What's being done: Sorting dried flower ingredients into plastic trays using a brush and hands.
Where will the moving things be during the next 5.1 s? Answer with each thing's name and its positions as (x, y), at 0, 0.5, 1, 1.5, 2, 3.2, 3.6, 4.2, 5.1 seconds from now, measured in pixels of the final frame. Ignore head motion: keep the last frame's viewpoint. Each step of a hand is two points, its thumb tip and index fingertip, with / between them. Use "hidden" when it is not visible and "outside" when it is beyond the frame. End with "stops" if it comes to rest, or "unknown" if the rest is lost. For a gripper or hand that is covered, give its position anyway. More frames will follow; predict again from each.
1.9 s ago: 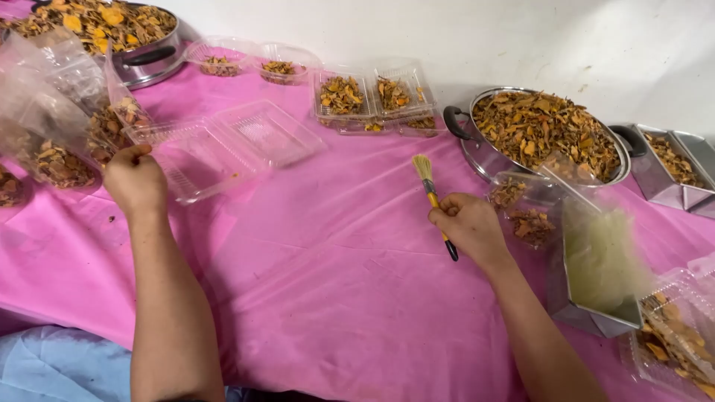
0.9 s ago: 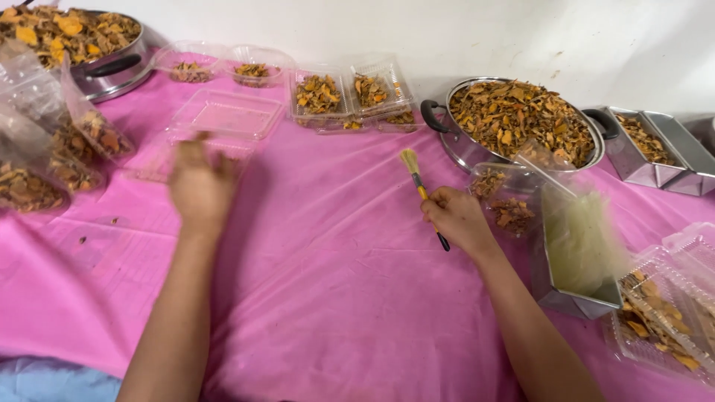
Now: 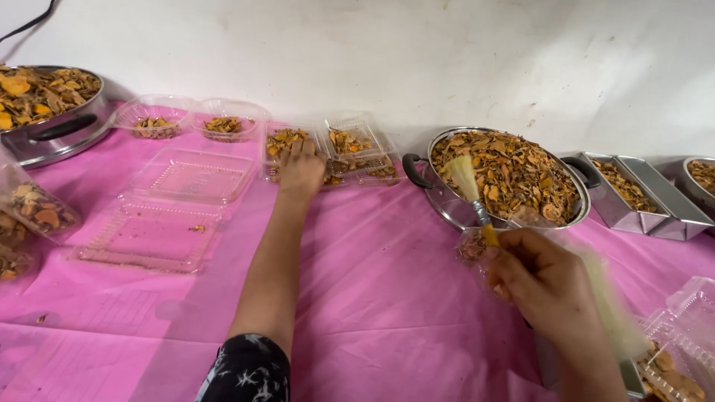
yellow-handled paintbrush: (488, 232) (512, 231) (539, 268) (494, 290) (412, 286) (401, 270) (410, 274) (393, 282) (407, 289)
clear clamshell tray of dried orange pieces: (325, 144) (321, 158) (328, 204) (344, 276) (350, 316) (344, 310) stops
left hand: (318, 171)/(314, 174) (314, 181)/(317, 178) (318, 241)/(322, 230) (332, 325)/(335, 324) (333, 285)/(328, 276) (360, 321)/(353, 299) (361, 331)/(352, 303) (365, 339)/(349, 302) (363, 350)/(347, 299)
right hand: (491, 255)/(487, 256) (517, 251)/(507, 257) (545, 292)/(539, 290) (507, 318)/(498, 299) (429, 309)/(422, 275) (405, 285)/(410, 277) (416, 284)/(422, 282) (398, 292)/(402, 290) (418, 299)/(425, 297)

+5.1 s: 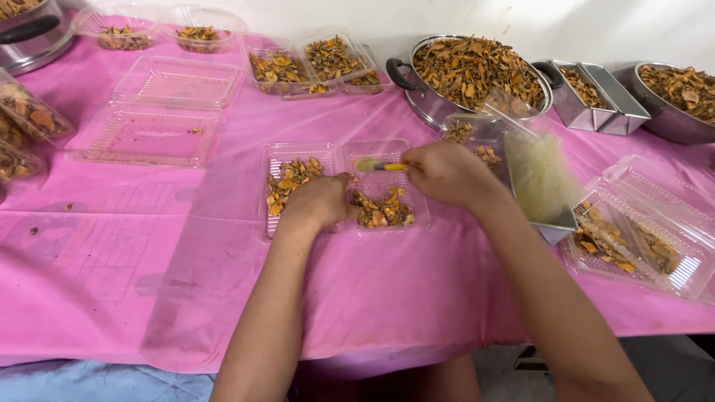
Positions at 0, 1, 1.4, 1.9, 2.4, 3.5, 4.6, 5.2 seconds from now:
yellow-handled paintbrush: (397, 168) (396, 155) (402, 147) (394, 153) (436, 186) (432, 138) (461, 193) (439, 193)
left hand: (362, 217)/(344, 184) (337, 184)/(326, 181) (344, 185)/(329, 185) (348, 187)/(332, 188) (352, 190)/(339, 188) (376, 215)/(372, 213) (372, 206)/(375, 202) (364, 188)/(375, 183)
right hand: (407, 173)/(412, 174) (410, 169)/(398, 155) (417, 159)/(408, 153) (410, 164)/(403, 163) (459, 194)/(453, 191) (457, 149)/(467, 135) (468, 154)/(478, 146) (468, 195)/(464, 190)

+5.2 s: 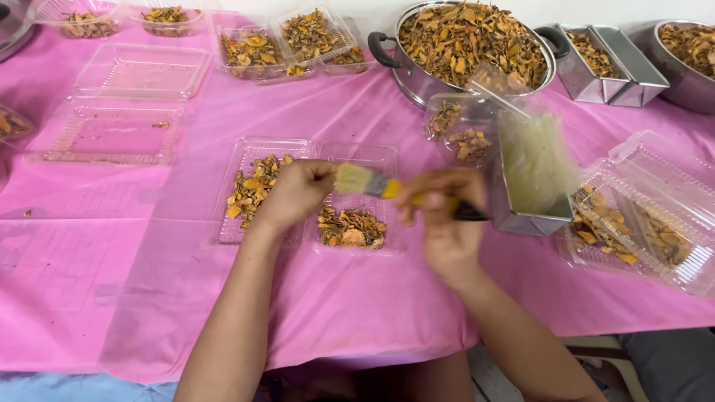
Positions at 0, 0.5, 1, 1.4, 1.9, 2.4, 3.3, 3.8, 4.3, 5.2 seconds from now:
yellow-handled paintbrush: (404, 192) (415, 188) (437, 186) (431, 180) (434, 195) (426, 180) (428, 181) (420, 179) (419, 188) (400, 204)
small pale oblong dried piece: (351, 193) (349, 185) (357, 171) (365, 180) stops
small orange dried chip: hidden hidden hidden hidden (349, 190) (343, 166) (358, 161) stops
left hand: (340, 182)/(352, 175) (341, 184)/(351, 176) (350, 173)/(356, 168) (348, 217)/(352, 216) (343, 197)/(349, 193) (339, 172)/(347, 167) (347, 219)/(352, 218) (344, 172)/(347, 169) (334, 184)/(344, 162) (340, 166)/(344, 157)
right hand: (434, 195)/(434, 187) (436, 184)/(425, 176) (435, 174)/(434, 171) (430, 168)/(429, 167) (440, 169)/(436, 164) (477, 169)/(455, 167) (452, 156)/(441, 166) (466, 177)/(446, 178) (436, 166)/(427, 174) (415, 187)/(398, 197)

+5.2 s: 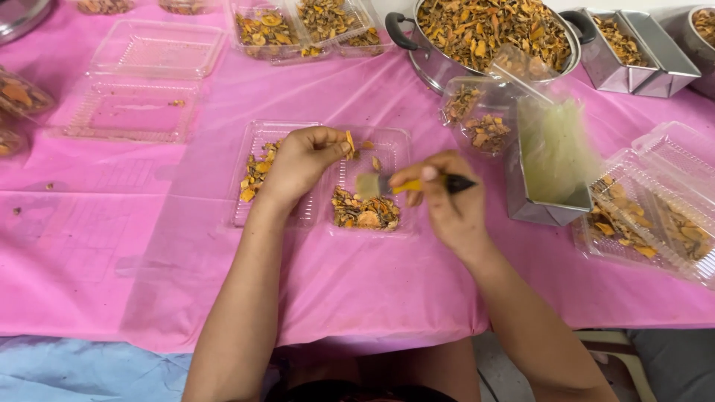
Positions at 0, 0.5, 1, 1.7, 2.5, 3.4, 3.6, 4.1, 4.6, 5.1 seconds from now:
yellow-handled paintbrush: (411, 185) (416, 168) (434, 169) (411, 144) (422, 146) (432, 164) (434, 163) (431, 165) (410, 167) (433, 160)
left hand: (349, 148)/(354, 140) (348, 163)/(353, 152) (354, 151)/(355, 135) (345, 173)/(343, 154) (353, 141)/(356, 138) (353, 162)/(356, 149) (346, 201)/(348, 200) (345, 182)/(346, 189) (349, 145)/(352, 155) (352, 151)/(360, 152)
right hand: (427, 168)/(409, 179) (447, 162)/(430, 160) (452, 145)/(442, 156) (421, 143)/(414, 142) (443, 164)/(430, 156) (453, 147)/(440, 159) (455, 146)/(440, 159) (447, 147)/(436, 162) (433, 161)/(421, 171) (453, 141)/(440, 157)

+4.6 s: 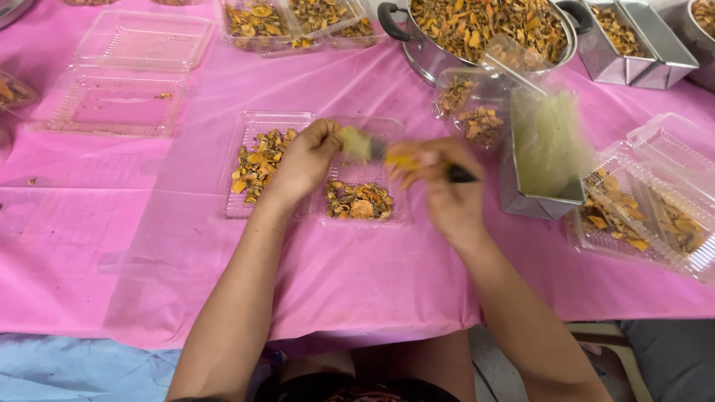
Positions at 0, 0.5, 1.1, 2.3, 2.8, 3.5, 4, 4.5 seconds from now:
yellow-handled paintbrush: (402, 157) (427, 151) (435, 147) (432, 149) (424, 180) (444, 152) (428, 143) (423, 161)
left hand: (344, 136)/(347, 146) (348, 142)/(356, 143) (450, 242)/(456, 207) (348, 147)/(355, 140) (351, 152)/(354, 145) (343, 189)/(335, 177) (344, 144)/(344, 142) (342, 142)/(344, 121)
right hand: (426, 151)/(414, 162) (447, 131)/(434, 147) (456, 124)/(440, 143) (482, 138)/(451, 152) (441, 149)/(419, 174) (475, 123)/(459, 145) (482, 136)/(453, 148) (474, 142)/(441, 165)

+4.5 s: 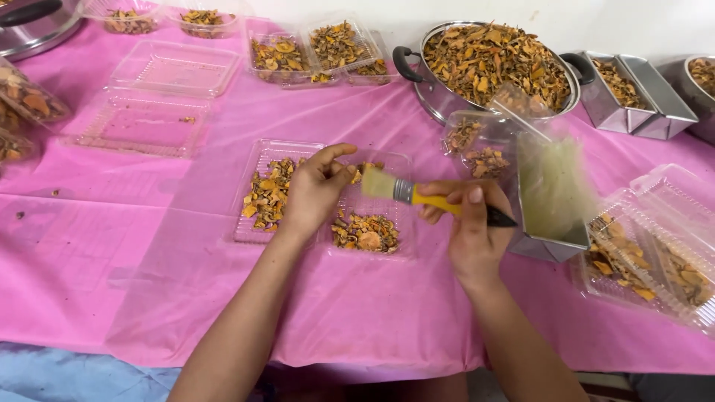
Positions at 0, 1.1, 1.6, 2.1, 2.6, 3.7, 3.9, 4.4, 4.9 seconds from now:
yellow-handled paintbrush: (431, 199) (451, 197) (432, 197) (448, 199) (449, 194) (428, 211) (402, 223) (460, 191) (450, 191)
left hand: (352, 173)/(355, 153) (359, 214)/(360, 212) (354, 190)/(360, 185) (363, 179)/(365, 174) (344, 232)/(340, 224) (352, 169)/(365, 173) (359, 166)/(370, 169) (371, 168)/(373, 160) (330, 169)/(328, 145)
right hand: (482, 185)/(448, 203) (486, 174)/(465, 194) (479, 191)/(451, 200) (493, 178)/(461, 195) (481, 172)/(463, 191) (473, 190)/(445, 208) (413, 194)/(404, 212) (503, 166)/(474, 184) (480, 166)/(461, 185)

